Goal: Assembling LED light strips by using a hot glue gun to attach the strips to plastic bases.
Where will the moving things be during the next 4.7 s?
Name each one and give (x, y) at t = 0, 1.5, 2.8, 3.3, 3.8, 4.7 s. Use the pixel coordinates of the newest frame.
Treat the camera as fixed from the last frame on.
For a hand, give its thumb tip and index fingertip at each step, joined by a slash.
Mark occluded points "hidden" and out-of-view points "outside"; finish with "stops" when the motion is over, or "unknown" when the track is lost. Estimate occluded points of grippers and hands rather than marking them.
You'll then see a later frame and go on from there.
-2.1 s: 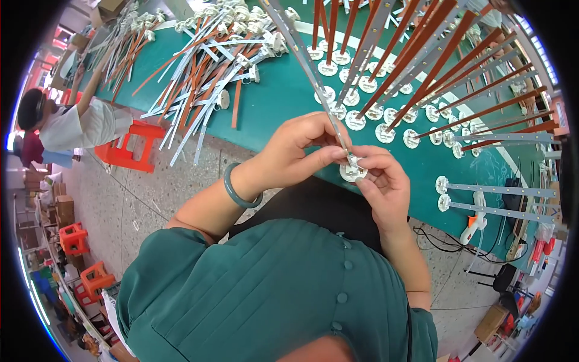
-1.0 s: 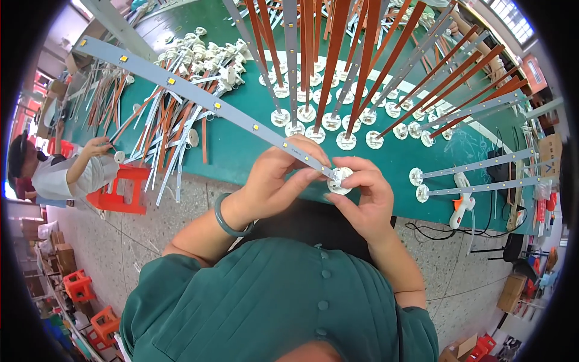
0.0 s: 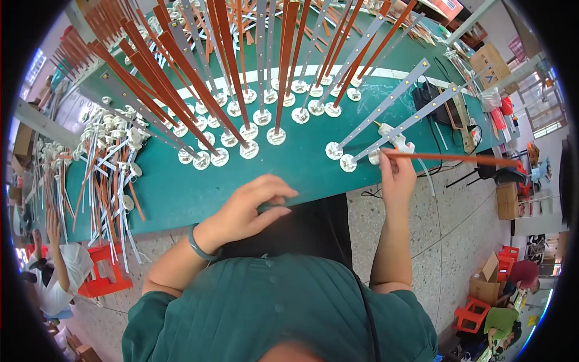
LED strip with round white base: (443, 157) (402, 115) stops
LED strip with round white base: hidden (91, 150) hidden (55, 187) (66, 174) hidden
left hand: (284, 212)/(294, 194) (92, 149)/(92, 146) (41, 245)/(41, 242) (68, 185)/(67, 174) (78, 173)/(75, 162) (94, 193)/(98, 179)
right hand: (382, 156)/(382, 152) (270, 202)/(268, 198) (268, 201)/(267, 198) (270, 200)/(268, 197) (269, 199)/(268, 196) (394, 171)/(396, 171)

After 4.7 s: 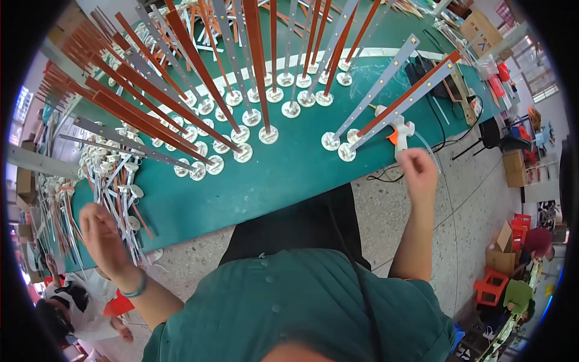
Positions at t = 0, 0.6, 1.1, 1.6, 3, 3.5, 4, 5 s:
LED strip with round white base: (375, 88) (373, 82) (235, 111) (349, 117) (259, 94) (338, 93) (342, 93) (303, 83)
white hot glue gun with orange trigger: (399, 128) (404, 129) (405, 176) (352, 178) (323, 164) (344, 170) (344, 168) (348, 167)
left hand: (98, 219)/(99, 204) (340, 135)/(346, 122) (293, 157)/(293, 153) (303, 156)/(302, 150) (283, 148)/(282, 144) (302, 152)/(302, 148) (302, 152)/(303, 149) (295, 151)/(309, 140)
right hand: (397, 158)/(399, 158) (398, 145)/(410, 138) (396, 192)/(390, 170) (346, 193)/(345, 181) (324, 185)/(327, 167) (337, 187)/(340, 177) (339, 183)/(342, 176) (344, 183)/(344, 175)

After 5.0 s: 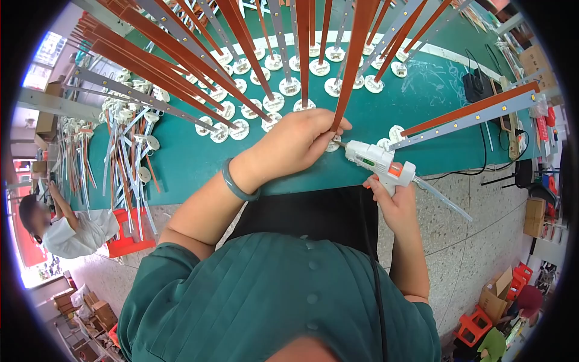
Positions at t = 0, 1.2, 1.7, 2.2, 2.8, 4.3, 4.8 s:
LED strip with round white base: (353, 59) (374, 50) (389, 71) stops
LED strip with round white base: (461, 124) (461, 124) (461, 124) (452, 118) (433, 119) (430, 114) (429, 112)
white hot glue gun with orange trigger: (382, 166) (406, 182) (423, 195) (425, 198) (394, 185) (392, 180) (394, 178)
left hand: (329, 134)/(347, 125) (350, 113)/(364, 103) (365, 129)/(370, 116) (382, 157)/(383, 150) (365, 152)/(364, 147) (351, 153)/(368, 149) (351, 154)/(367, 149)
right hand: (374, 181)/(375, 172) (394, 199)/(388, 182) (417, 210)/(411, 187) (417, 213)/(412, 189) (383, 199)/(386, 189) (383, 195)/(384, 185) (386, 194)/(385, 186)

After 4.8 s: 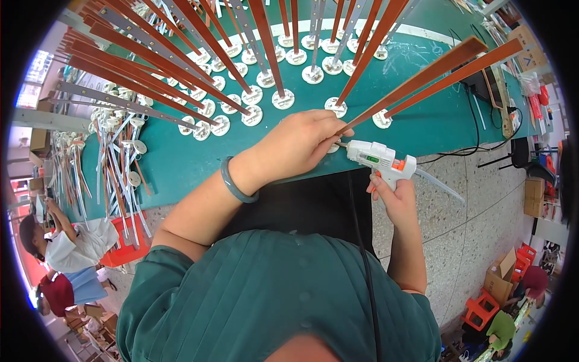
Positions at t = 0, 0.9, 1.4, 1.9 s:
LED strip with round white base: (407, 88) (418, 73) (412, 73) (412, 73)
white hot glue gun with orange trigger: (382, 161) (420, 176) (438, 191) (443, 114)
left hand: (332, 139)/(348, 132) (358, 128)/(363, 109) (339, 182)/(333, 166) (307, 147)/(307, 132)
right hand: (374, 178)/(373, 170) (415, 190)/(407, 176) (433, 205)/(430, 183) (396, 107)/(421, 93)

